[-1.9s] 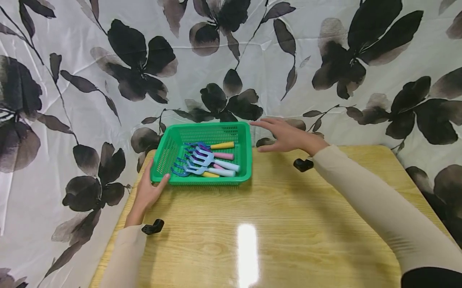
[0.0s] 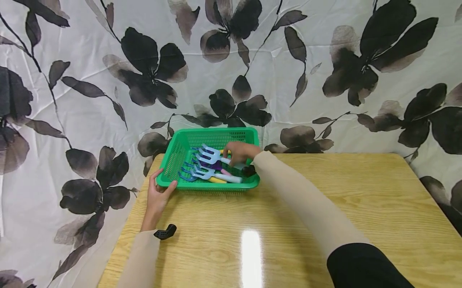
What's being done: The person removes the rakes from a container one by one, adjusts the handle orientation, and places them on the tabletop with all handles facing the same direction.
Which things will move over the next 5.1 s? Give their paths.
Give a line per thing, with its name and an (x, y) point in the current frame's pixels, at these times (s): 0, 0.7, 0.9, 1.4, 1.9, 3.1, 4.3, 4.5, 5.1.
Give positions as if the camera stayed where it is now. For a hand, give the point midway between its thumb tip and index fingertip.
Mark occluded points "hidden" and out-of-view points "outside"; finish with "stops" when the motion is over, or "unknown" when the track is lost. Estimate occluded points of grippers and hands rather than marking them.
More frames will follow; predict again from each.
light blue toy rake: (222, 159) (249, 134) (269, 133) (322, 152) (352, 167) (357, 171) stops
right hand: (232, 162) (264, 141) (282, 140) (332, 158) (362, 173) (366, 177) (304, 131) (285, 129) (236, 139)

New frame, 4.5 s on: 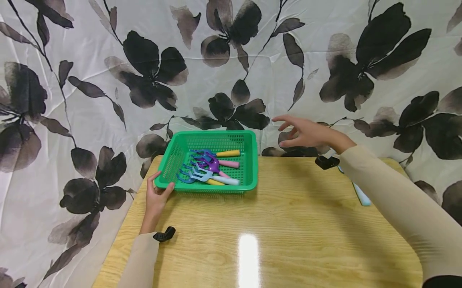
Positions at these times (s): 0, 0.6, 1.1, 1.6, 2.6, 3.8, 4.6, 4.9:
light blue toy rake: (214, 178) (214, 178) (214, 178) (214, 178) (214, 176) (240, 146) (297, 159) (315, 165)
right hand: (282, 133) (235, 142) (216, 164) (220, 178) (224, 178) (250, 149) (306, 162) (321, 169)

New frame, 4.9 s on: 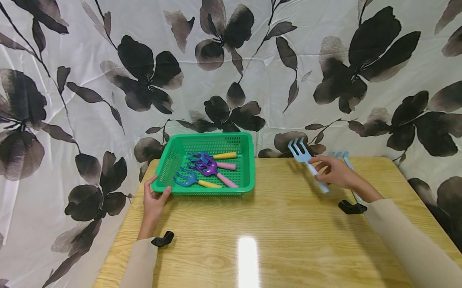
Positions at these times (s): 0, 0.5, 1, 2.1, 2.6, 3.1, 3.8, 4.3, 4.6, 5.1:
light blue toy rake: (309, 165) (325, 175) (328, 176) stops
right hand: (317, 170) (331, 178) (334, 179) (335, 171) (317, 146) (285, 135) (231, 143) (218, 160) (221, 169) (224, 178)

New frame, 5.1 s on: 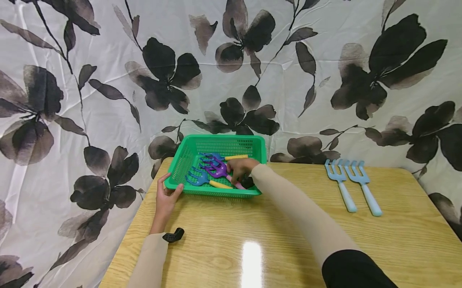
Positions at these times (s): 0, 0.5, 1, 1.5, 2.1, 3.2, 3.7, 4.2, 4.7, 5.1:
purple rake with pink handle: (229, 177) (228, 177) (228, 174) (229, 157) (248, 145) (302, 154) (315, 171) (318, 183) stops
right hand: (235, 179) (235, 180) (236, 177) (237, 161) (257, 149) (311, 161) (321, 175) (325, 187) stops

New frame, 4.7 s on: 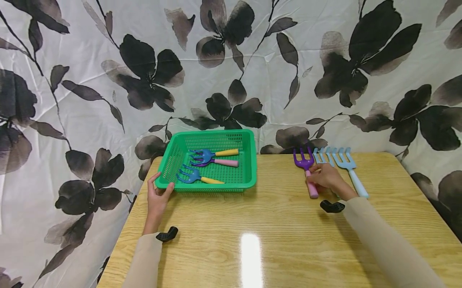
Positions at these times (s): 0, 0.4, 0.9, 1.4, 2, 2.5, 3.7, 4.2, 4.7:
right hand: (314, 176) (314, 177) (314, 177) (312, 161) (287, 136) (254, 128) (220, 148) (225, 153) (227, 157)

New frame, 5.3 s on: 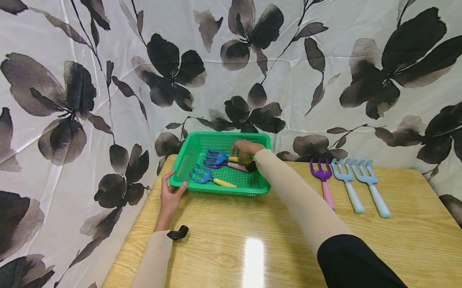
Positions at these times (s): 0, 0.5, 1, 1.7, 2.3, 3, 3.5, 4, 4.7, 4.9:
blue rake with yellow handle: (229, 158) (228, 150) (245, 145) (289, 150) (337, 165) (392, 207) (404, 234) (407, 256) (404, 256) hidden
right hand: (241, 159) (239, 152) (257, 148) (303, 155) (352, 173) (408, 218) (421, 251) (423, 276) (420, 276) unknown

